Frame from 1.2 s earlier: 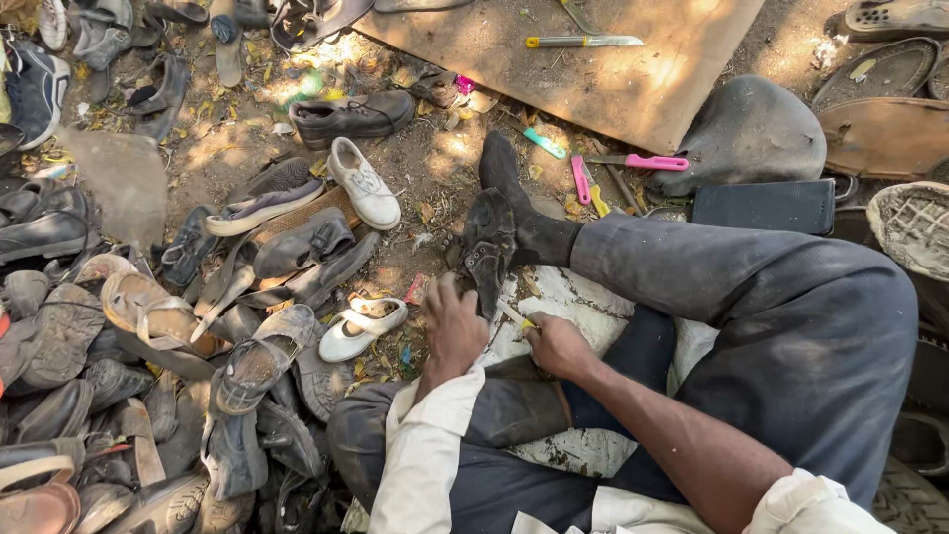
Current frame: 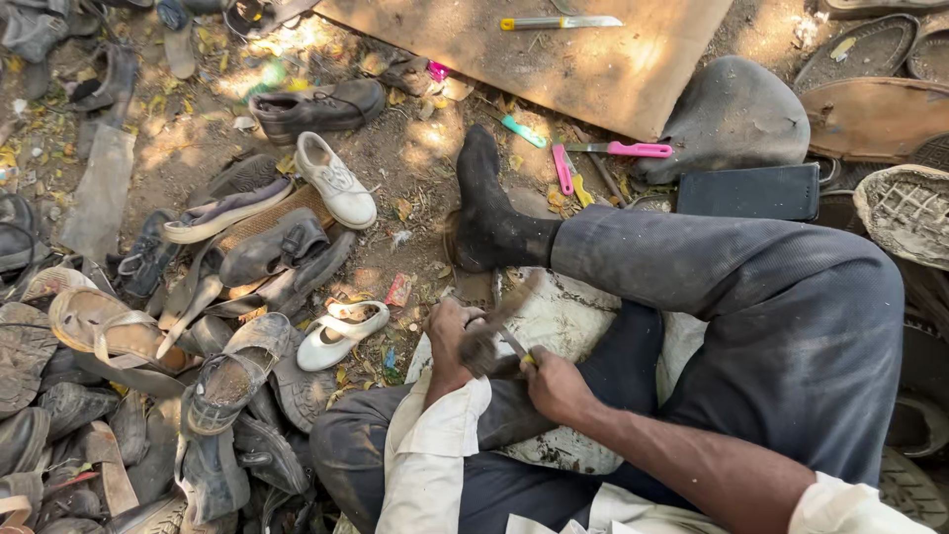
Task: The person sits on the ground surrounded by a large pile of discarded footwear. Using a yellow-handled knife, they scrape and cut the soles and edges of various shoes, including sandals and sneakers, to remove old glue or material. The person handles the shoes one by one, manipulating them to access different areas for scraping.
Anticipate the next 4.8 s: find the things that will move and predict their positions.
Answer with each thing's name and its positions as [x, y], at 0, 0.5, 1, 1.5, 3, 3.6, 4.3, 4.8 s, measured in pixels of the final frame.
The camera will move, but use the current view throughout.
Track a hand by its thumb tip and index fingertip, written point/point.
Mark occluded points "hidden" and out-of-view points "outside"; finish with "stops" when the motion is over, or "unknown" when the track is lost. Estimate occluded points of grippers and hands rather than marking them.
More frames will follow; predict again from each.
yellow-handled knife: [520, 352] [517, 333] [521, 329] [516, 350] [510, 306] [460, 296] [495, 324] [524, 348]
worn black leather shoe: [494, 329] [491, 273] [471, 286] [447, 275] [396, 331] [422, 316] [413, 328] [372, 394]
left hand: [486, 319]/[480, 311] [505, 309]/[495, 308] [507, 320]/[511, 307] [510, 297]/[510, 297] [453, 330]/[461, 344] [467, 349]/[461, 354] [460, 356]/[460, 367] [443, 388]/[440, 384]
right hand: [526, 365]/[532, 368] [514, 342]/[516, 354] [517, 333]/[526, 343] [513, 363]/[522, 362] [524, 326]/[522, 311] [477, 308]/[462, 293] [503, 323]/[481, 311] [546, 345]/[524, 336]

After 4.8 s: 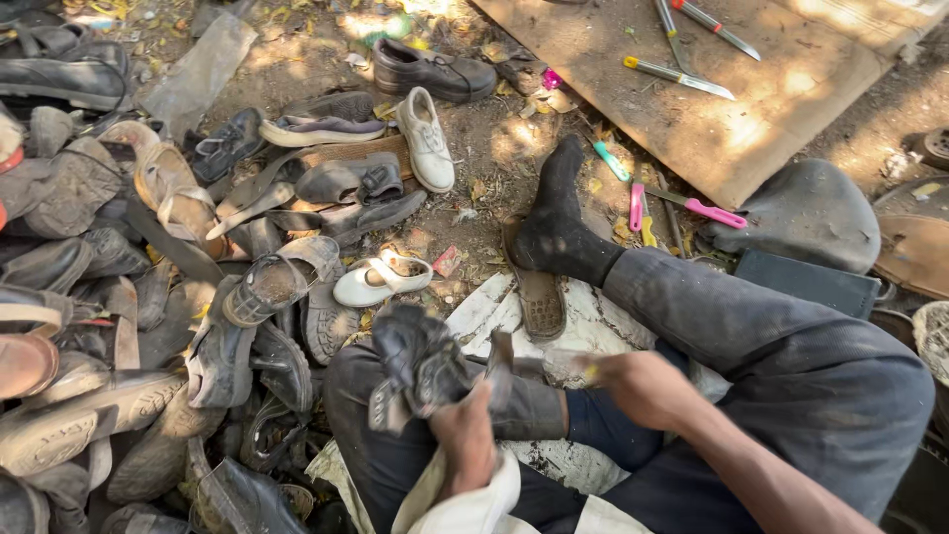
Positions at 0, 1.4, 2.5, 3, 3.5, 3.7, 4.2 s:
yellow-handled knife: [578, 366] [600, 366] [696, 338] [614, 351] [542, 313] [516, 294] [527, 309]
brown shoe sole: [538, 294] [543, 336] hidden hidden hidden hidden hidden
small white strap shoe: [383, 280] [383, 280] [479, 283] [502, 286] stops
left hand: [487, 378]/[484, 375] [542, 362]/[534, 369] [474, 336]/[463, 337] [508, 315]/[497, 311] [500, 303]/[482, 293] [506, 303]/[494, 300] [502, 308]/[493, 301]
right hand: [601, 370]/[580, 356] [568, 376]/[585, 380] [656, 337]/[648, 337] [620, 368]/[606, 387] [560, 333]/[564, 329] [517, 309]/[524, 307] [534, 329]/[539, 327]

